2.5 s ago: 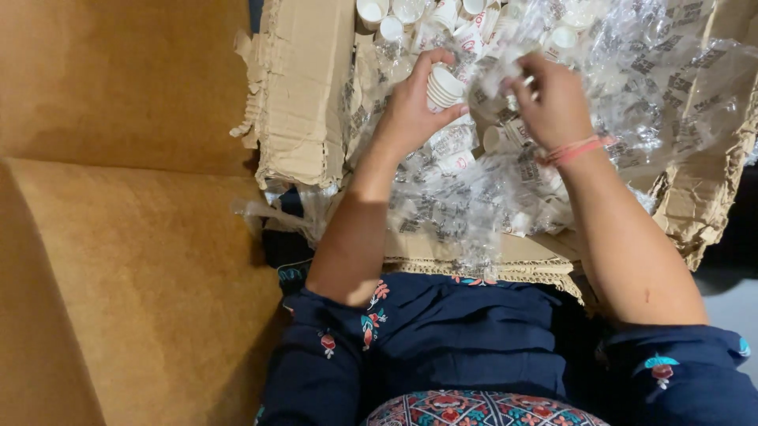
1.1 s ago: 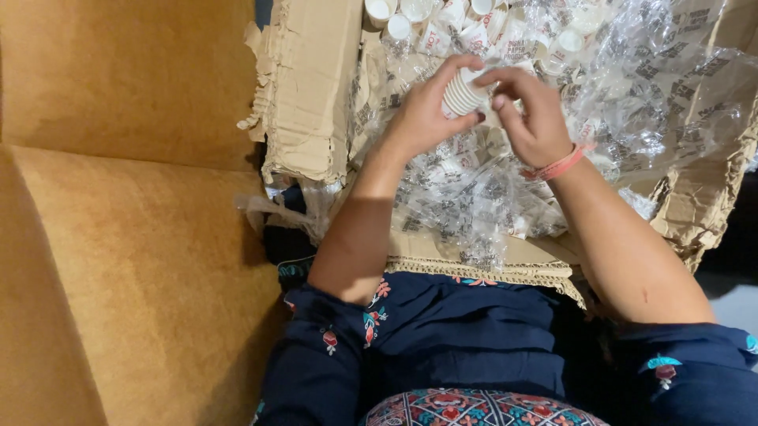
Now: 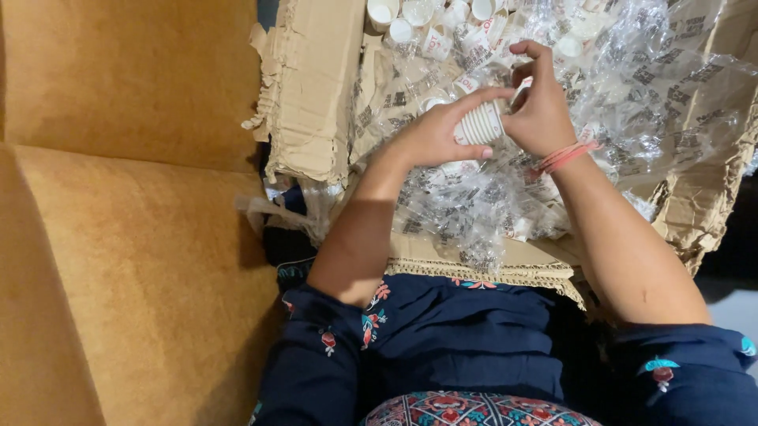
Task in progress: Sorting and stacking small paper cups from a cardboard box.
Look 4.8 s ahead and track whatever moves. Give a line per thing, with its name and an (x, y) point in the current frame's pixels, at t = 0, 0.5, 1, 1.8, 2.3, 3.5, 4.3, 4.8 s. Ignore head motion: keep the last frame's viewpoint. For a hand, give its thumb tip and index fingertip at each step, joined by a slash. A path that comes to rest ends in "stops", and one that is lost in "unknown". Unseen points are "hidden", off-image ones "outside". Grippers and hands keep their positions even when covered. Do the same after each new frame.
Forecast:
stack of white paper cups: (478, 124) (437, 70) (433, 57) (430, 57) (431, 56) (470, 95) (451, 74) (471, 97)
white paper cup with red print: hidden hidden hidden (504, 96) (514, 87) (484, 83) hidden hidden
small white paper cup: hidden hidden hidden (487, 133) (465, 134) (465, 134) hidden hidden
paper cup with HOT print: hidden hidden hidden hidden hidden hidden (533, 73) (496, 77)
left hand: (491, 160)/(505, 87) (462, 78)/(435, 30) (458, 67)/(426, 23) (455, 67)/(424, 22) (455, 68)/(424, 22) (484, 123)/(480, 54) (469, 91)/(447, 36) (487, 129)/(486, 47)
right hand: (487, 112)/(512, 51) (478, 146)/(459, 133) (473, 157)/(442, 151) (533, 85)/(526, 79) (537, 87)/(548, 65) (516, 98)/(499, 82) (518, 87)/(526, 69) (515, 93)/(505, 76)

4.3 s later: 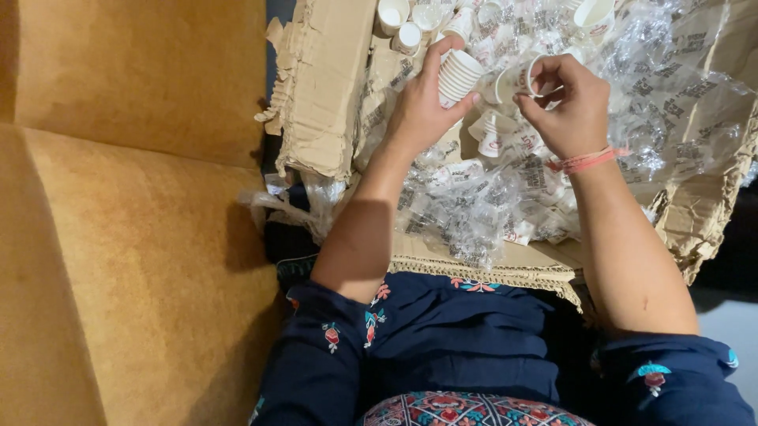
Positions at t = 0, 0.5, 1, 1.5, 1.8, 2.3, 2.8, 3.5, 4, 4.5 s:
stack of white paper cups: (457, 78) (477, 101) (455, 70) (475, 94) (480, 125) (474, 91) (460, 75) (472, 95) (479, 107) (477, 106)
paper cup with HOT print: (539, 78) (503, 82) hidden hidden hidden hidden hidden hidden hidden hidden
small white paper cup: hidden (497, 140) (488, 146) (547, 78) (508, 120) hidden hidden hidden hidden hidden
few nested paper cups with red logo: hidden hidden hidden hidden hidden hidden (488, 119) (529, 64) (519, 73) (515, 78)
left hand: (475, 95)/(455, 40) (493, 133)/(493, 52) (476, 88)/(453, 33) (487, 120)/(484, 52) (488, 159)/(514, 77) (491, 124)/(492, 66) (479, 96)/(463, 34) (485, 120)/(485, 54) (492, 137)/(501, 55) (490, 136)/(501, 56)
right hand: (524, 92)/(532, 74) (521, 97)/(512, 80) (475, 156)/(467, 125) (546, 73)/(542, 63) (502, 118)/(506, 91) (509, 96)/(512, 66) (504, 119)/(497, 103) (546, 75)/(556, 62) (535, 81)/(542, 73) (532, 88)/(537, 76)

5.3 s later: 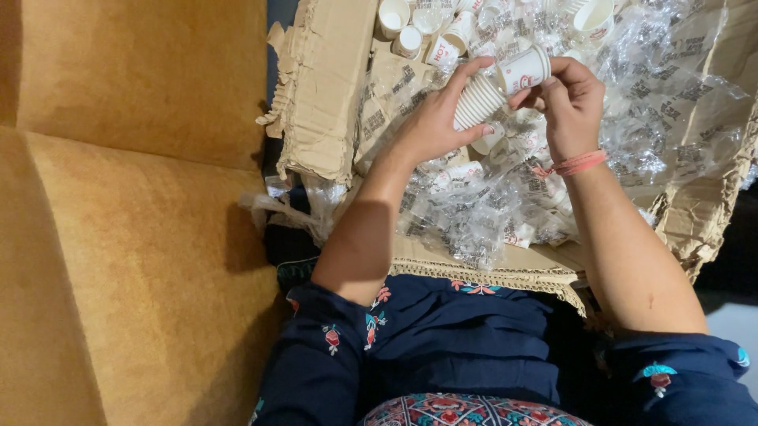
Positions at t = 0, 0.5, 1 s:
few nested paper cups with red logo: (522, 70) (511, 81) (507, 85)
right hand: (546, 75)/(531, 72) (532, 92)/(519, 78) (515, 102)/(518, 92)

